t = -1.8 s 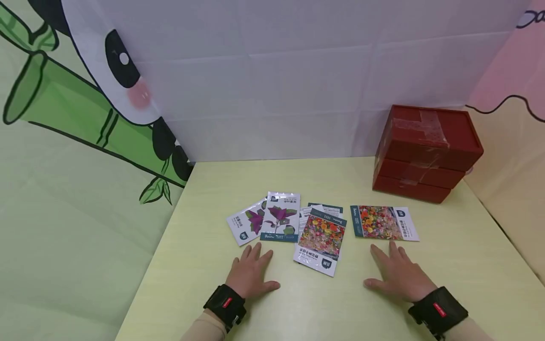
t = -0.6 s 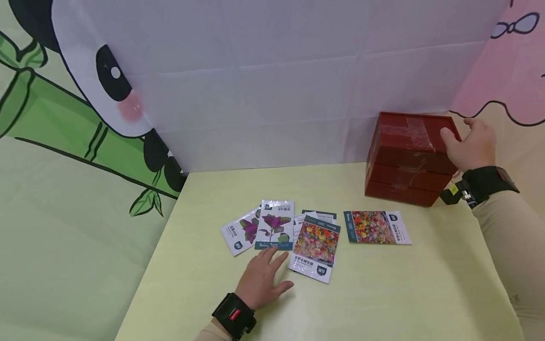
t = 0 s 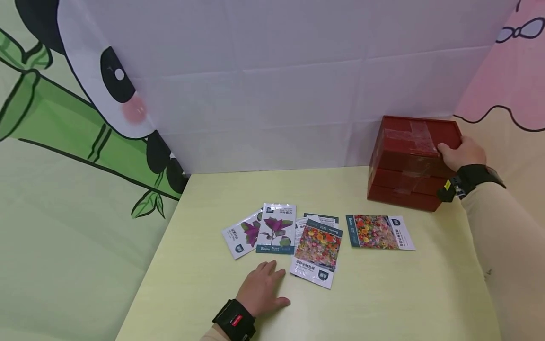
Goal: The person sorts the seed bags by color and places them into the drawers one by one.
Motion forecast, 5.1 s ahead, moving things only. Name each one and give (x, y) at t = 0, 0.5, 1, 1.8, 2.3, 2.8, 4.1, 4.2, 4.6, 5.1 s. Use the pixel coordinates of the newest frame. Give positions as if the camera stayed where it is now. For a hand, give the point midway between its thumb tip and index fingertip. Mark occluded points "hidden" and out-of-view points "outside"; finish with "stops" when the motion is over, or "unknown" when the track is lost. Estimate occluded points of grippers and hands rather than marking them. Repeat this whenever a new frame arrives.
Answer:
red drawer cabinet: (413, 163) (412, 163) (410, 167) (393, 168) (375, 168) (357, 169) (327, 168) (325, 168) (320, 168) (318, 168)
left hand: (280, 285) (279, 282) (273, 259) (278, 242) (283, 224) (293, 198) (319, 162) (318, 161) (315, 160) unknown
right hand: (441, 141) (439, 142) (436, 146) (415, 147) (394, 145) (374, 146) (340, 147) (338, 147) (333, 147) (332, 147)

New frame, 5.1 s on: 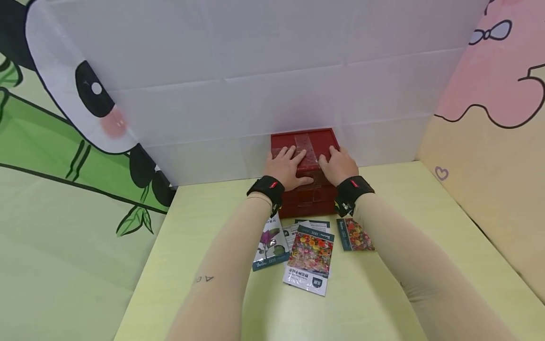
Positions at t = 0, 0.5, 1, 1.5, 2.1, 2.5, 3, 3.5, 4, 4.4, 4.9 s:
right hand: (318, 151) (331, 147) (339, 152) (330, 148) (333, 154) (331, 158) (332, 159) (334, 159) (342, 160) (348, 161) (353, 162)

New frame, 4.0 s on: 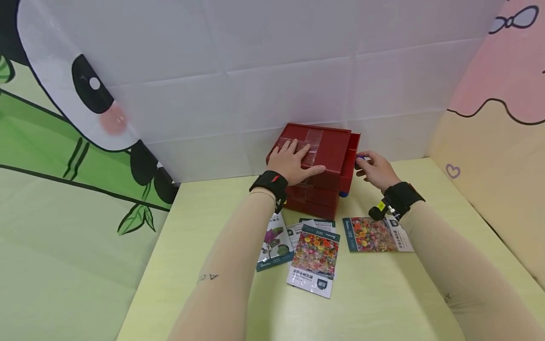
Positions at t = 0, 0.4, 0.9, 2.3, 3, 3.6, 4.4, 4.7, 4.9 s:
red drawer with blue knob: (351, 161) (354, 163) (356, 164) (365, 164) (370, 165) stops
right hand: (348, 157) (354, 159) (360, 160) (379, 161) (388, 165) (389, 166) (393, 165) (392, 174) (382, 193)

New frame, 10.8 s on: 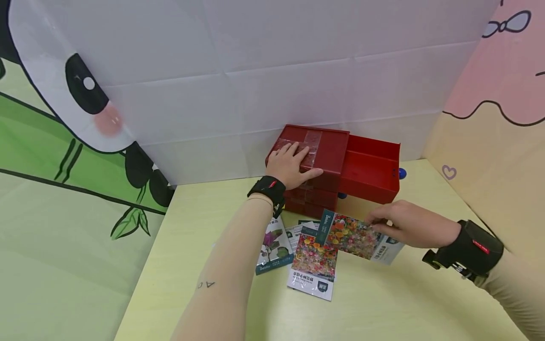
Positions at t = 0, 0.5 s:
multicolored flower seed packet: (359, 237) (364, 225)
right hand: (360, 231) (365, 212)

